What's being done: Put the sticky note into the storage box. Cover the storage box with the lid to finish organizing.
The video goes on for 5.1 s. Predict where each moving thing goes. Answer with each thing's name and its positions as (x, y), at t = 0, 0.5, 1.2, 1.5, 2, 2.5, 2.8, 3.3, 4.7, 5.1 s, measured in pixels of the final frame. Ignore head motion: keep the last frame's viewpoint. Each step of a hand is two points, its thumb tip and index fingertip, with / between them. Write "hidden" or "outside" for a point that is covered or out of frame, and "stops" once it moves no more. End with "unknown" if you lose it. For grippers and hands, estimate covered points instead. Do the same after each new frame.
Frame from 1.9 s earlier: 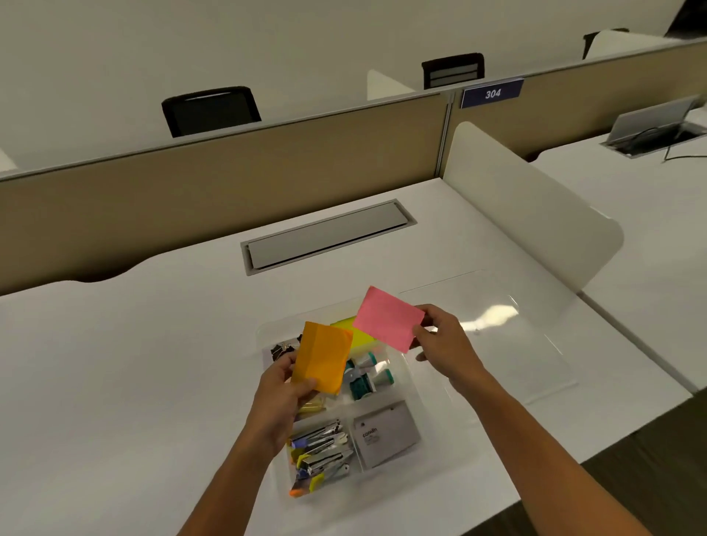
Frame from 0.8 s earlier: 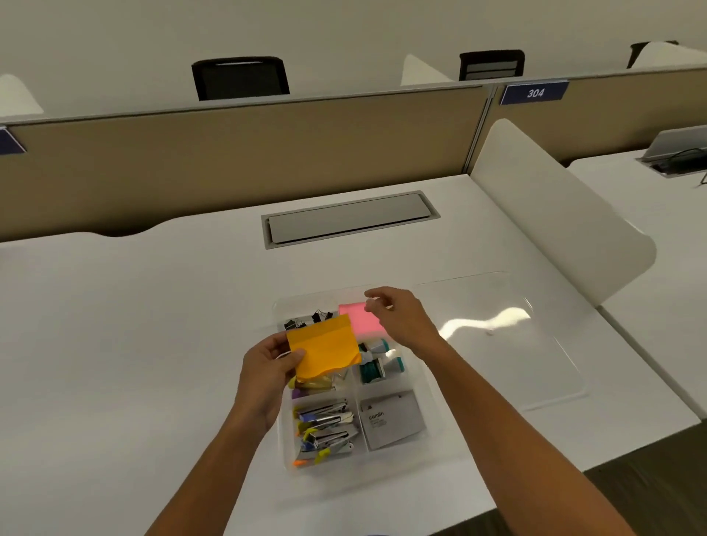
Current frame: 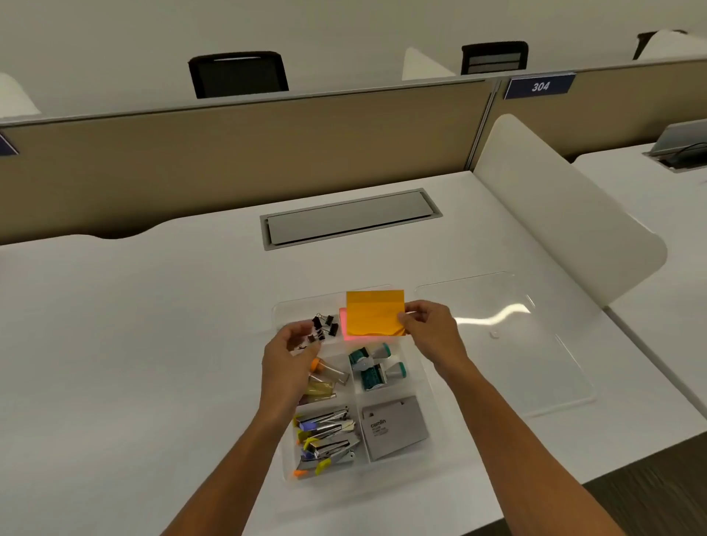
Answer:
orange sticky note pad: (376, 313) (366, 319) (351, 321) stops
clear compartment storage box: (355, 392) (355, 392) (355, 392) (355, 392) (345, 391) (338, 388) stops
clear plastic lid with orange dot: (496, 339) (496, 339) (496, 339) (496, 339) (496, 339) (496, 339) (496, 339) (496, 339) (503, 239) (364, 265)
left hand: (315, 343)/(311, 322) (316, 380)/(319, 363) (343, 454)/(329, 389) (342, 444)/(324, 389) (332, 442)/(303, 396) (377, 416)/(349, 370) (457, 389)/(433, 343) (507, 370)/(464, 344) (606, 350)/(534, 262) (336, 335)/(342, 299)
right hand: (400, 313)/(398, 310) (387, 313)/(388, 298) (404, 371)/(417, 339) (402, 383)/(418, 345) (398, 388)/(407, 350) (407, 391)/(416, 350) (460, 377)/(468, 338) (545, 375)/(565, 347) (501, 365)/(556, 308) (429, 393)/(447, 337)

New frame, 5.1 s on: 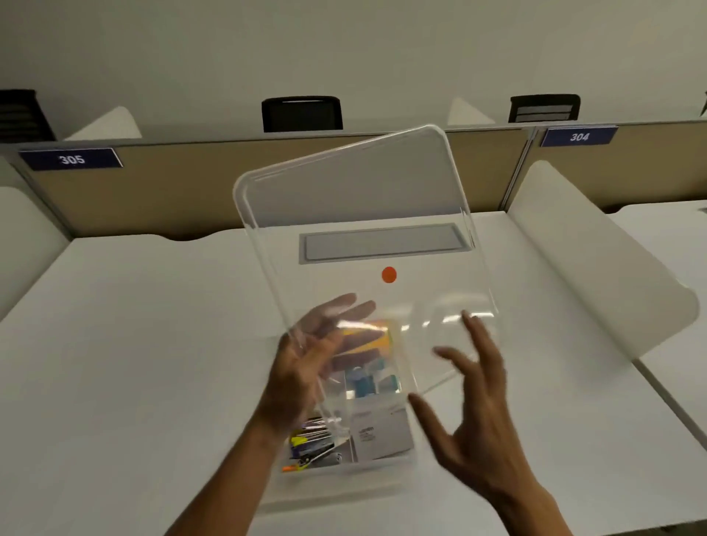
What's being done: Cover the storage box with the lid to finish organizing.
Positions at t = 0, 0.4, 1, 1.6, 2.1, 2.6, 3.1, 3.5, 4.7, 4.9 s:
clear compartment storage box: (345, 404) (345, 404) (345, 404) (345, 404) (345, 404) (345, 404) (345, 404) (345, 404) (342, 375) (344, 364)
clear plastic lid with orange dot: (376, 276) (345, 290) (340, 358) (345, 376) (345, 376) (344, 375) (344, 376) (346, 376) (341, 361) (342, 351)
left hand: (339, 327)/(350, 299) (280, 328)/(282, 302) (279, 375)/(269, 346) (281, 378)/(275, 360) (283, 377)/(278, 387) (288, 385)/(275, 365) (323, 355)/(304, 323) (325, 354)/(306, 322) (341, 391)/(313, 352) (340, 378)/(316, 340)
right hand: (414, 390)/(435, 342) (428, 335)/(447, 299) (409, 379)/(417, 375) (405, 384)/(415, 386) (400, 376)/(416, 354) (396, 371)/(410, 348) (344, 351)/(369, 310) (344, 350)/(376, 310) (348, 396)/(369, 348) (347, 383)/(369, 339)

